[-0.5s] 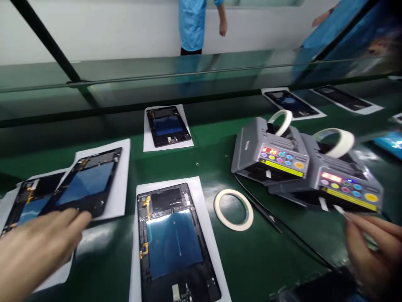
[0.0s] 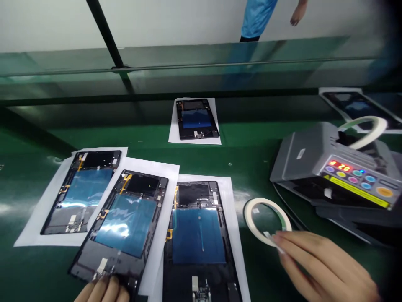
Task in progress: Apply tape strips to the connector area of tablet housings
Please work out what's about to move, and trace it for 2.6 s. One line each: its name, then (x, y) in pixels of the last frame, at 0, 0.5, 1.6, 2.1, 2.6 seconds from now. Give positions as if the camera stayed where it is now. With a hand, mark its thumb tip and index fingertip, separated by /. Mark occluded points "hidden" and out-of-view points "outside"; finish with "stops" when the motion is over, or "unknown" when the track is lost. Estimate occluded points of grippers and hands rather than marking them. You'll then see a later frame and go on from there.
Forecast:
small white tape strip: (269, 237) (190, 208) (178, 190) stops
right hand: (282, 247)/(274, 246) (198, 210)/(192, 205) (182, 192)/(179, 187) (181, 191)/(179, 188) (182, 196)/(177, 187)

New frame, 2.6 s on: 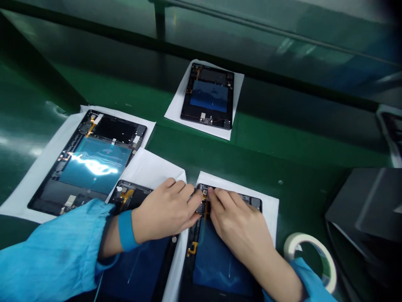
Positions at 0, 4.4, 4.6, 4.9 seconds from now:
small white tape strip: hidden hidden (348, 293) (229, 195)
left hand: (197, 211)/(197, 195) (198, 286)/(207, 254) (213, 239)/(216, 220) (214, 229)/(213, 199)

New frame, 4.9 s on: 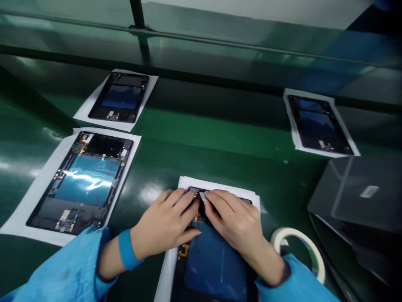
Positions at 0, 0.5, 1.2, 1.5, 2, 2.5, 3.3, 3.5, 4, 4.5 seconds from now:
small white tape strip: (202, 196) (202, 196) (197, 190) (198, 193) stops
small white tape strip: hidden hidden hidden outside (322, 241) (256, 213) (252, 242) (255, 246) (253, 243) (252, 216)
left hand: (199, 231)/(197, 203) (201, 231)/(199, 202) (195, 216)/(200, 195) (198, 218)/(200, 194) (195, 215)/(200, 196) (257, 239)/(253, 225) (243, 237)/(242, 220) stops
right hand: (208, 200)/(205, 195) (205, 199)/(203, 195) (213, 226)/(210, 210) (385, 259)/outside (328, 245)/(331, 244) (274, 227)/(258, 215) (258, 239)/(248, 219) (261, 242)/(249, 221) (258, 240)/(248, 221) (256, 218)/(257, 209)

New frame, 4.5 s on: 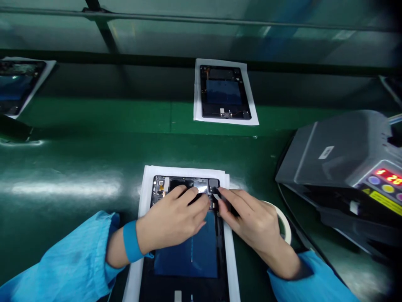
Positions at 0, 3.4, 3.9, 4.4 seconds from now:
tablet housing on white sheet: (187, 245) (187, 245) (162, 249) (121, 235)
tablet housing on white sheet: (16, 86) hidden (210, 239) (189, 244)
small white tape strip: (216, 197) (89, 168) stops

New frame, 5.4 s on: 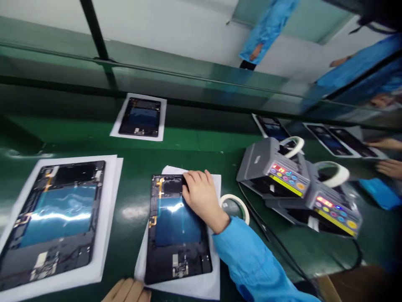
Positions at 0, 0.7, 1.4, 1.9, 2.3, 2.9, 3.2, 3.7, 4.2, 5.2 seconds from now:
tablet housing on white sheet: (178, 226) (178, 239) stops
small white tape strip: (272, 188) (277, 189) (195, 191) (193, 193) (193, 194) (195, 194) (195, 194) (195, 195) stops
right hand: (188, 187)/(185, 177) (277, 194)/(280, 193) (199, 195)/(197, 193) (198, 197)/(195, 195) (197, 196)/(195, 196) (199, 196)/(196, 197) (199, 195)/(196, 197) (199, 196)/(196, 197) (201, 202)/(196, 199) (327, 234)/(338, 229)

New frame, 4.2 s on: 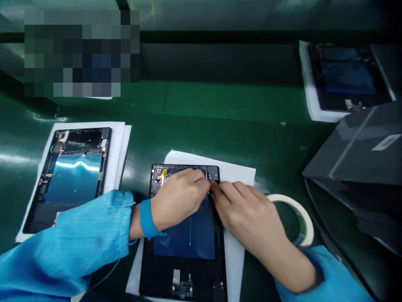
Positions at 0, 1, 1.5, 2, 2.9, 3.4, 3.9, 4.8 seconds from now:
tablet housing on white sheet: (100, 67) (100, 67) (100, 67) (100, 67) (100, 67) (102, 59) (103, 51) (160, 178)
small white tape strip: hidden outside (227, 231) (157, 171) (155, 176) (158, 178) hidden hidden
right hand: (220, 193)/(214, 188) outside (211, 221)/(202, 211) (168, 178)/(163, 173) (169, 185)/(161, 173) (188, 220)/(168, 205) (140, 162)/(146, 144) outside

